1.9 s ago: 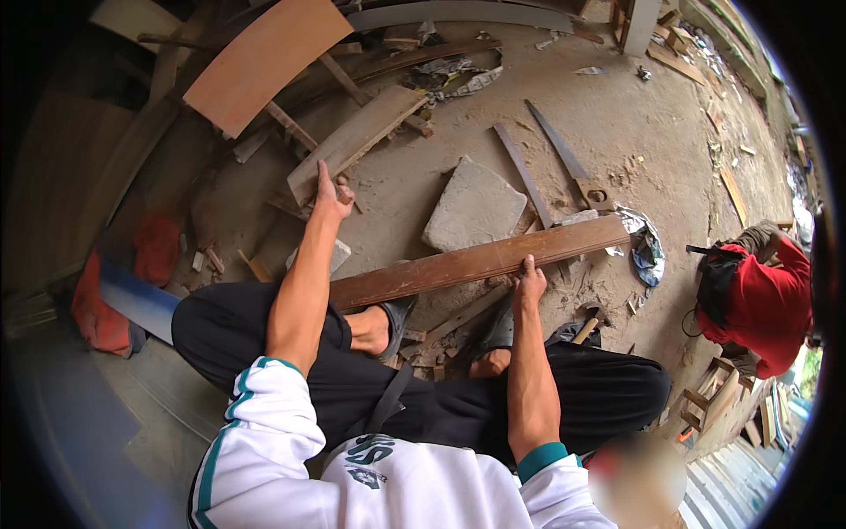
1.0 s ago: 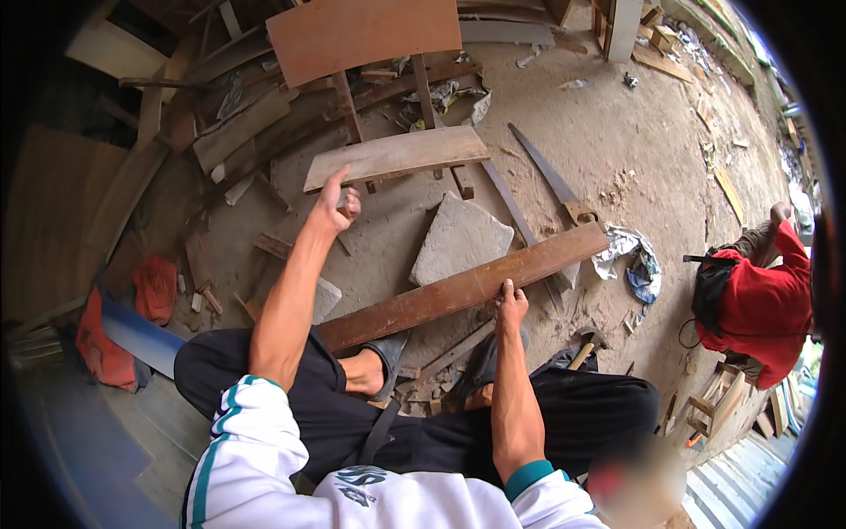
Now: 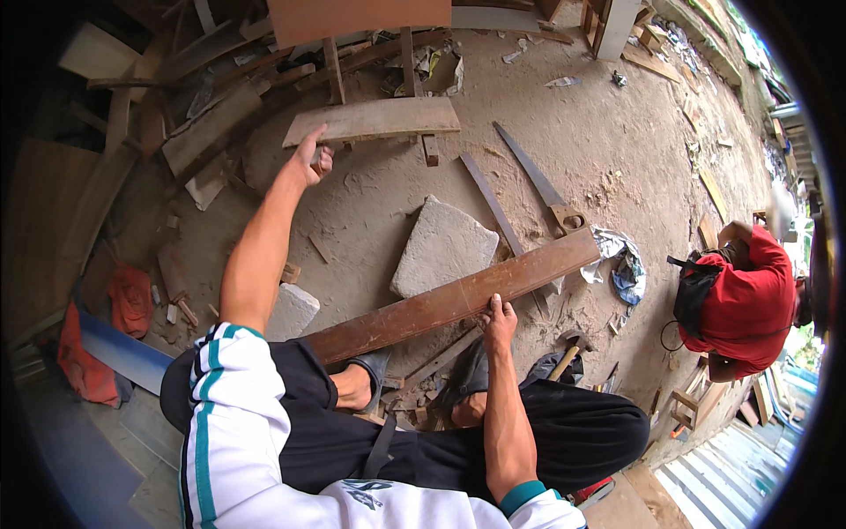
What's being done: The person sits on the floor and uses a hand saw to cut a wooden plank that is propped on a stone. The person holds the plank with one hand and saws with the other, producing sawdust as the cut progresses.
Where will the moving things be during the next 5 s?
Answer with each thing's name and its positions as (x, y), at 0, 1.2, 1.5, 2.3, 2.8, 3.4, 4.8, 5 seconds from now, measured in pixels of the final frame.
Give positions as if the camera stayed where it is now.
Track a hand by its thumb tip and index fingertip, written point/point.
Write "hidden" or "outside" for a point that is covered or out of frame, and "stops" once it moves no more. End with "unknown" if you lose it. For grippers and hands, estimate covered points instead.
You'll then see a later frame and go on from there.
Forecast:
long reddish-brown plank: (397, 320) (411, 263) (409, 263) (415, 267) (413, 262) (424, 252) (428, 273) (420, 264)
thin flat metal ruler: (494, 208) (494, 208) (494, 208) (494, 208) (496, 227) (534, 234) (602, 384) (602, 384)
pair of narrow wooden sticks: (446, 357) (446, 357) (446, 357) (446, 357) (446, 357) (446, 357) (453, 341) (475, 320)
left hand: (325, 123)/(321, 147) (362, 262)/(343, 277) (352, 263)/(333, 276) (373, 261)/(354, 274) (361, 261)/(344, 275) (371, 251)/(355, 264) (387, 265)/(367, 276) (373, 257)/(355, 275)
right hand: (497, 294)/(491, 300) (514, 298)/(512, 299) (524, 326)/(533, 323) (484, 287)/(517, 284) (523, 283)/(536, 275) (544, 314)/(546, 308) (441, 332)/(466, 344) (472, 315)/(489, 316)

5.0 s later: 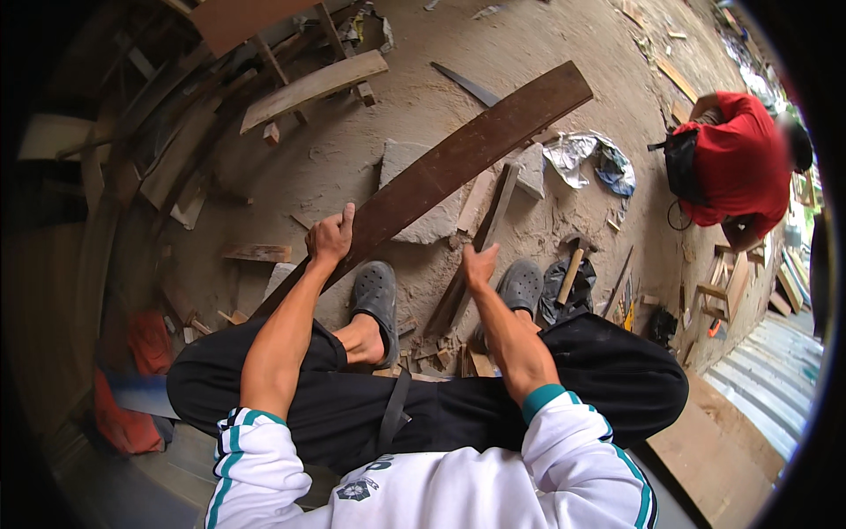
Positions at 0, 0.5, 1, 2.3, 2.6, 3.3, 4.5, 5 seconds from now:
long reddish-brown plank: (399, 202) (372, 183) (375, 204) (385, 211) (386, 209) (408, 204) (388, 208) (379, 208)
hand saw with wooden handle: (484, 97) (484, 97) (484, 97) (484, 97) (484, 97) (484, 97) (598, 193) (503, 237)
square grey stone slab: (419, 193) (419, 193) (423, 202) (378, 198) stops
pair of narrow wooden sticks: (476, 251) (442, 83) (456, 66) stops
left hand: (352, 206)/(342, 232) (320, 192)/(313, 224) (343, 198)/(332, 224) (386, 218)/(364, 194) (394, 231)/(381, 194) (412, 222)/(399, 196) (439, 233)/(424, 199) (437, 240)/(422, 201)
right hand: (469, 245)/(488, 244) (456, 98)/(464, 93) (438, 215)/(461, 178) (497, 194)/(497, 200) (497, 193)/(496, 197) (559, 151)/(560, 139) (591, 188)/(597, 187) (502, 238)/(511, 250)

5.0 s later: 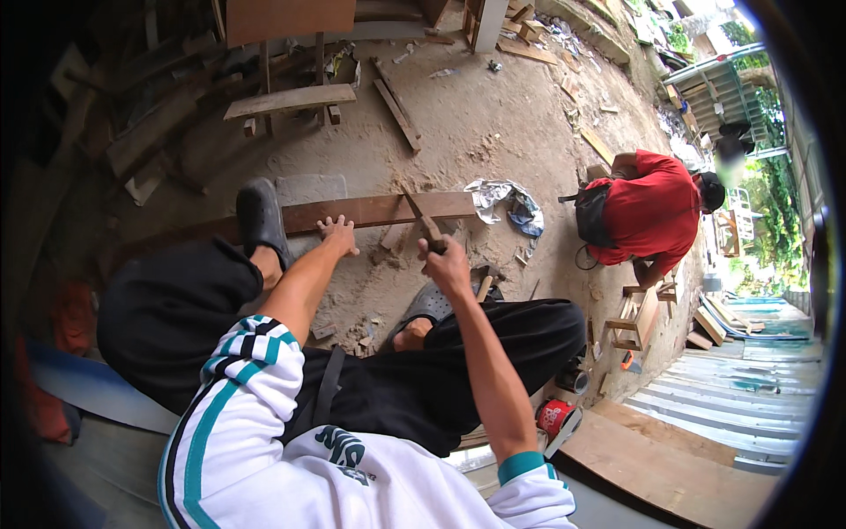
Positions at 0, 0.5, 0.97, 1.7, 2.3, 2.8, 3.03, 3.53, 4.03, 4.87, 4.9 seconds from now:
hand saw with wooden handle: (423, 222) (401, 220) (404, 211) (421, 207) (409, 207) (382, 218) (379, 228) (379, 241) (380, 229) (375, 222) (376, 223)
left hand: (358, 254)/(350, 220) (362, 258)/(354, 225) (349, 223)/(344, 222) (374, 249)/(375, 220) (354, 214)/(352, 213) (351, 206)/(345, 203) (349, 207)/(345, 203) (347, 207)/(342, 203) (349, 206)/(344, 203) stops
right hand: (419, 238)/(426, 251) (396, 247)/(404, 262) (397, 247)/(406, 264) (416, 252)/(417, 267) (406, 253)/(410, 269) (381, 269)/(387, 285) (377, 274)/(384, 287) (374, 286)/(382, 299) (376, 278)/(384, 294) stops

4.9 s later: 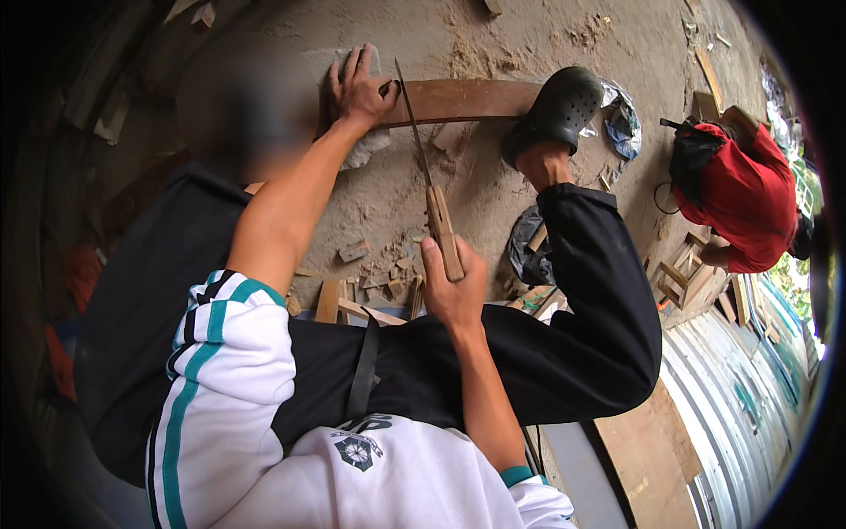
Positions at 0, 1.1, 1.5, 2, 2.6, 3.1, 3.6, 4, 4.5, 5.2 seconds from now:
hand saw with wooden handle: (427, 172) (424, 173) (429, 183) (429, 175) (427, 176) (429, 194) (426, 165) (458, 184) (443, 184) (429, 194)
left hand: (393, 85)/(387, 81) (392, 86)/(386, 83) (393, 87)/(387, 82) (394, 86)/(388, 82) (392, 87)/(387, 83) (393, 86)/(387, 81) (384, 72)/(380, 68) (402, 82)/(389, 81) (388, 98)/(381, 70) (394, 85)/(374, 56)
right hand: (428, 242)/(435, 262) (428, 244)/(432, 259) (432, 257)/(435, 268) (435, 248)/(436, 259) (431, 248)/(433, 255) (432, 261)/(434, 269) (435, 236)/(436, 247) (455, 255)/(454, 268) (450, 249)/(453, 259) (432, 263)/(439, 281)

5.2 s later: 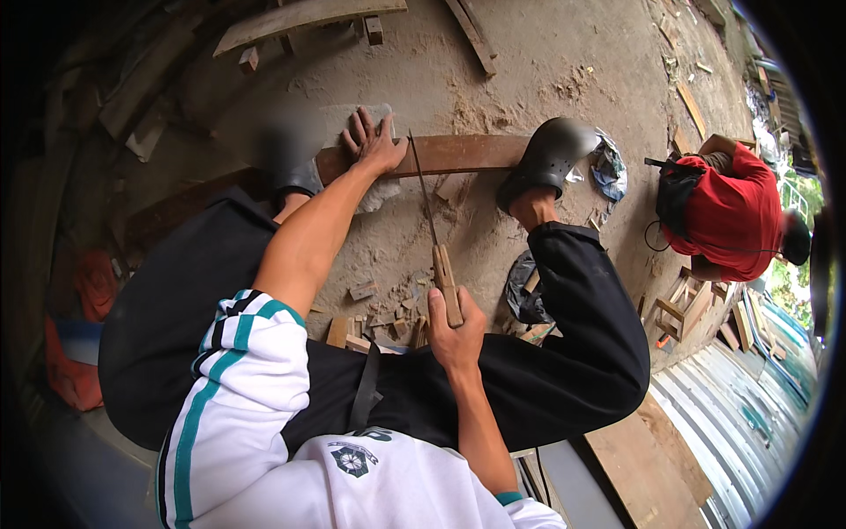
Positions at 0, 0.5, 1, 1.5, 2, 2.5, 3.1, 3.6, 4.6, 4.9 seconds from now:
hand saw with wooden handle: (434, 231) (431, 206) (434, 227) (435, 224) (429, 203) (435, 219) (429, 204) (430, 212) (427, 202) (436, 241)
right hand: (435, 289)/(441, 307) (436, 260)/(438, 273) (438, 279)/(437, 291) (436, 273)/(436, 283) (436, 259)/(439, 270) (436, 277)/(441, 287) (429, 264)/(432, 269) (433, 275)/(434, 283) (432, 255)/(434, 265) (439, 302)/(436, 306)

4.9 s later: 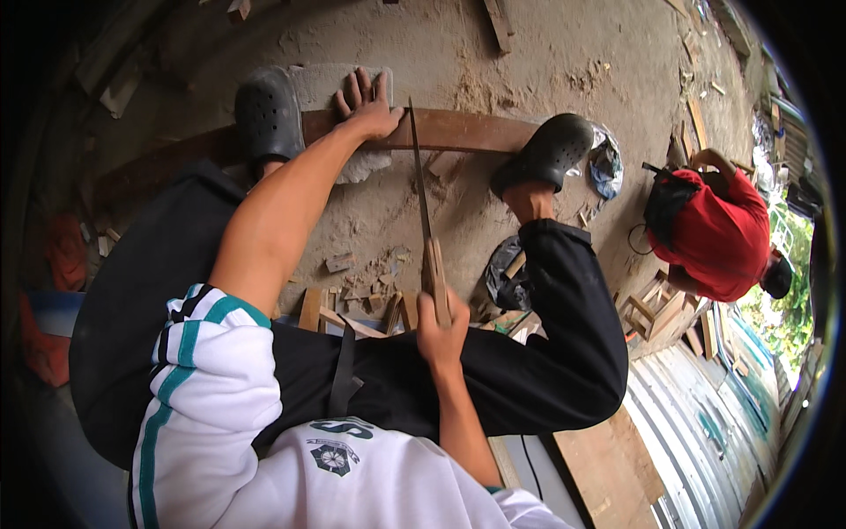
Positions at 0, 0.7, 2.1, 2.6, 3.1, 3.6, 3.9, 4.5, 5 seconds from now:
hand saw with wooden handle: (427, 225) (425, 229) (420, 161) (421, 173) (489, 254) (480, 247) (468, 244) (431, 234) (421, 203)
right hand: (424, 292)/(421, 295) (423, 297)/(422, 302) (416, 232)/(416, 239) (412, 232)/(416, 239) (475, 324)/(472, 329) (468, 311)/(466, 320) (459, 308)/(462, 314) (427, 293)/(434, 309) (417, 259)/(416, 274)

